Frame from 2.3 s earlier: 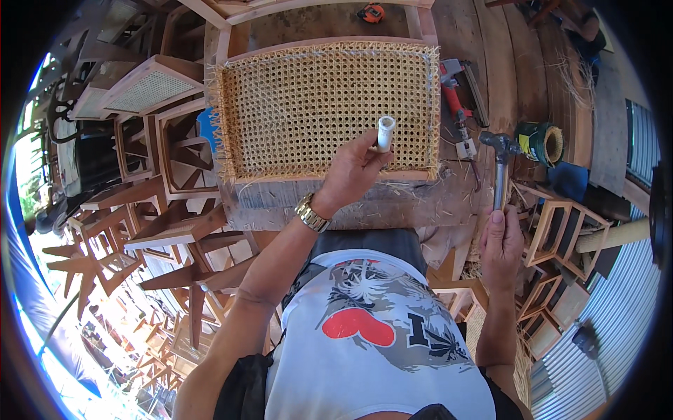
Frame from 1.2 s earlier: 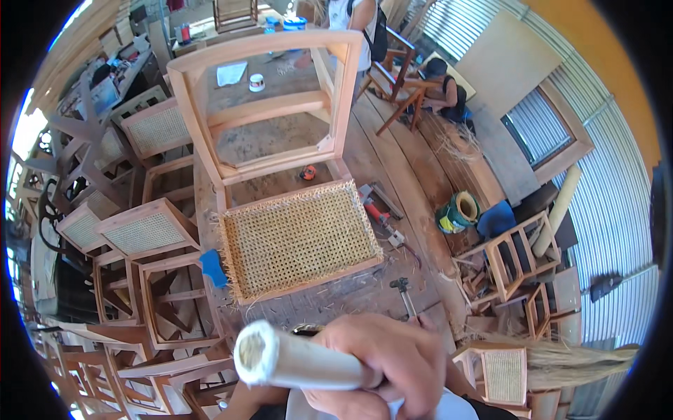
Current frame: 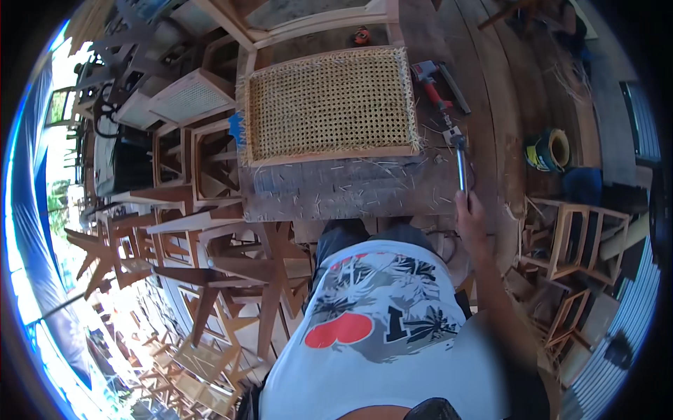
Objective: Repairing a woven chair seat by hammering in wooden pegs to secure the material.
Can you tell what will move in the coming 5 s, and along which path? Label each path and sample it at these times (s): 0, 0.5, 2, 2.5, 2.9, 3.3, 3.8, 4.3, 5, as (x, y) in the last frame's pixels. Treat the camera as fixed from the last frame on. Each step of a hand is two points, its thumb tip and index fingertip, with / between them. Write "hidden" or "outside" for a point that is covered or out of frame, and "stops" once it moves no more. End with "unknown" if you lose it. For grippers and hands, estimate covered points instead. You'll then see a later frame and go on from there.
white-handled chisel: (277, 180) (253, 177) (352, 119) (373, 123) (375, 133) (376, 134) (396, 204) (362, 123) (369, 126)
metal hammer: (462, 168) (428, 161) (424, 181) (422, 177) (455, 127) (432, 137) (495, 126) (460, 139) (452, 137)
left hand: (293, 323)/(289, 319) (270, 186)/(264, 175) (363, 132)/(360, 121) (376, 139)/(373, 124) (376, 144)/(375, 129) (377, 145)/(377, 134) (386, 198)/(391, 187) (372, 135)/(370, 127) (376, 141)/(374, 133)
right hand: (460, 192)/(457, 200) (426, 193)/(423, 206) (425, 210)/(421, 222) (426, 206)/(425, 218) (442, 169)/(435, 172) (410, 171)/(420, 178) (483, 167)/(474, 183) (460, 174)/(454, 193) (456, 170)/(452, 189)

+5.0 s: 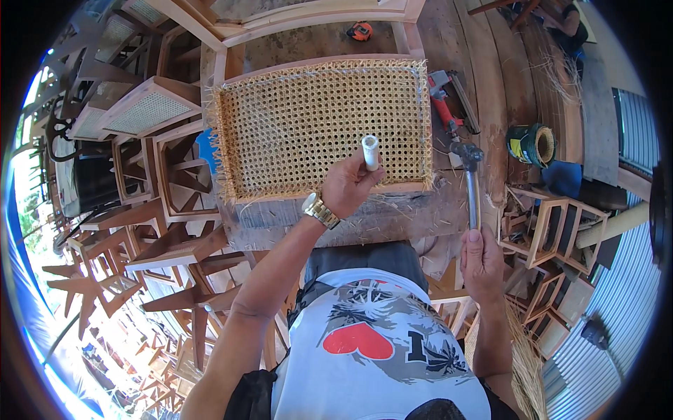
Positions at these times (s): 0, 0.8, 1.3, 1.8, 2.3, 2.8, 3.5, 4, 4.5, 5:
white-handled chisel: (371, 156) (387, 168) (359, 160) (379, 158) (375, 158) (384, 161) (394, 169) (421, 215) (346, 136) (384, 151)
metal hammer: (472, 189) (441, 173) (514, 184) (470, 185) (496, 171) (453, 173) (467, 161) (522, 182) (503, 190) (489, 188)
left hand: (381, 175)/(377, 164) (391, 187)/(391, 175) (379, 182)/(377, 171) (387, 174)/(383, 165) (385, 175)/(384, 165) (391, 179)/(385, 169) (402, 191)/(398, 179) (420, 230)/(408, 220) (368, 155)/(366, 142) (391, 170)/(386, 163)
right hand: (474, 231)/(466, 244) (449, 225)/(449, 234) (496, 223)/(486, 225) (472, 227)/(465, 231) (492, 231)/(485, 225) (474, 222)/(470, 222) (473, 209)/(473, 212) (512, 224)/(500, 229) (493, 234)/(482, 240) (483, 231)/(473, 239)

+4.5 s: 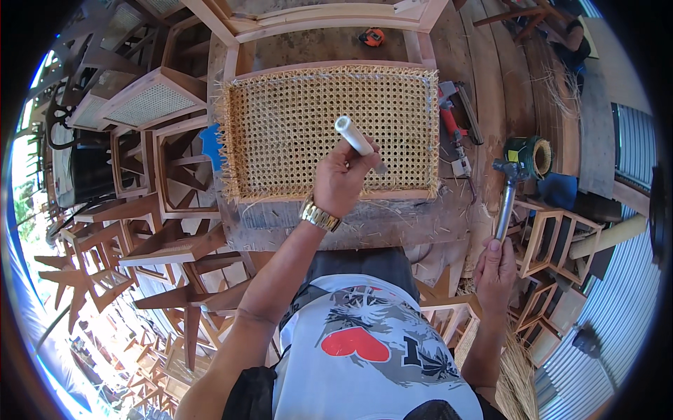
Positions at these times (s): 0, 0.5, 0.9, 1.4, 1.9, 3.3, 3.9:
white-handled chisel: (357, 140) (392, 157) (409, 172) (416, 174) (450, 234) (373, 160) (382, 177)
metal hammer: (507, 199) (493, 197) (525, 208) (460, 196) (563, 209) (472, 198) (428, 199)
left hand: (379, 160)/(377, 147) (399, 175)/(393, 168) (406, 185)/(403, 174) (409, 186)/(413, 172) (437, 247)/(435, 232) (380, 179)/(375, 169) (387, 189)/(385, 174)
right hand: (496, 241)/(484, 247) (486, 239)/(476, 246) (499, 249)/(486, 250) (474, 235)/(477, 242) (542, 241)/(527, 247) (471, 240)/(463, 247) (440, 238)/(450, 243)

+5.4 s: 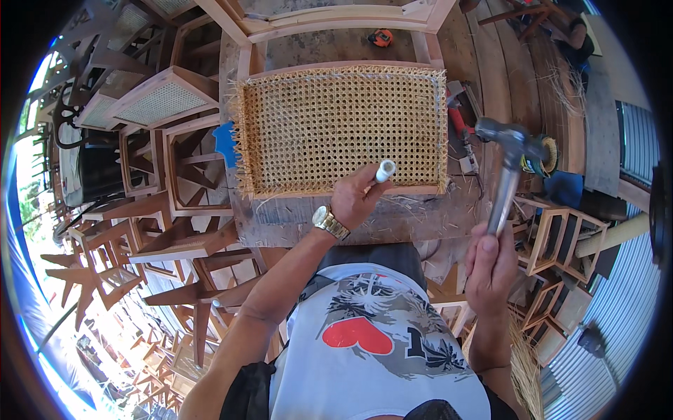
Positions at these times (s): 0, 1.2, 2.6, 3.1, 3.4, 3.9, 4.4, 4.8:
white-handled chisel: (384, 172) (356, 151) (381, 174) (448, 244) (409, 209) (365, 166) (367, 146) (391, 170)
metal hammer: (507, 181) (496, 182) (428, 194) (493, 178) (523, 201) (493, 202) (473, 206) (498, 197)
left hand: (386, 183)/(382, 174) (368, 165)/(368, 159) (384, 185)/(379, 175) (433, 249)/(436, 233) (399, 227)/(397, 213) (372, 187)/(368, 174) (381, 165)/(372, 158) (391, 185)/(385, 174)
right hand: (485, 235)/(474, 235) (484, 226)/(476, 234) (448, 243)/(451, 241) (480, 227)/(482, 236) (508, 240)/(500, 250) (481, 239)/(477, 252) (466, 245)/(463, 259) (469, 242)/(465, 249)

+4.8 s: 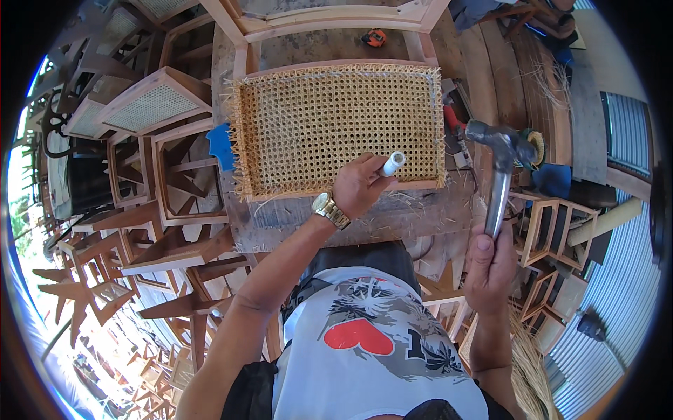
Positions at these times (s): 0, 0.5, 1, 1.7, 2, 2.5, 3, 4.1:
white-handled chisel: (391, 166) (440, 236) (420, 231) (336, 216) (273, 255) (239, 265) (185, 175) (207, 190)
metal hammer: (501, 184) (524, 206) (503, 236) (460, 229) (427, 213) (439, 193) (449, 209) (420, 246)
left hand: (392, 181)/(386, 170) (424, 246)/(422, 234) (400, 237)/(393, 219) (341, 227)/(329, 226) (288, 251)/(283, 247) (240, 254)/(243, 251) (190, 164)/(189, 168) (219, 190)/(219, 183)
right hand: (477, 229)/(473, 237) (507, 248)/(497, 255) (491, 270)/(484, 279) (467, 255)/(468, 258) (438, 235)/(441, 235) (444, 214)/(442, 217) (445, 225)/(438, 238) (421, 263)/(429, 264)

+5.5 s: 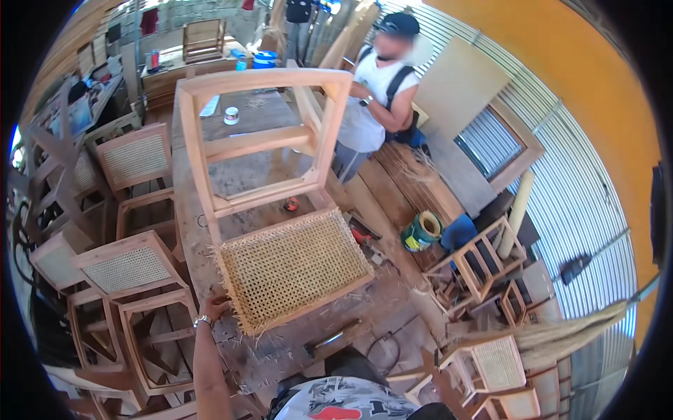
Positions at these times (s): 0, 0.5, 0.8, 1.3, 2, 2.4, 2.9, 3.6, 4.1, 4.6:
white-handled chisel: hidden (411, 306) (405, 309) (385, 300) (243, 305) (219, 332) (284, 333) (238, 313) (229, 334) (239, 344)
blue sharpening block: hidden hidden hidden (220, 313) (196, 317) (194, 329) (191, 332) (223, 352) (215, 341) (216, 334)
left hand: (229, 303)/(225, 296) (223, 303)/(223, 299) (224, 304)/(223, 297) (221, 308)/(222, 299) (200, 342)/(196, 333) (184, 342)/(191, 329) (183, 340)/(189, 334) (217, 359)/(214, 347) (212, 349)/(204, 339) (212, 336)/(206, 331)
right hand: (433, 359)/(433, 362) (411, 315)/(412, 321) (404, 319)/(406, 325) (393, 311)/(395, 319) (252, 308)/(254, 316) (229, 337)/(237, 335) (282, 338)/(287, 335) (251, 306)/(251, 298) (242, 336)/(249, 335) (242, 348)/(245, 343)

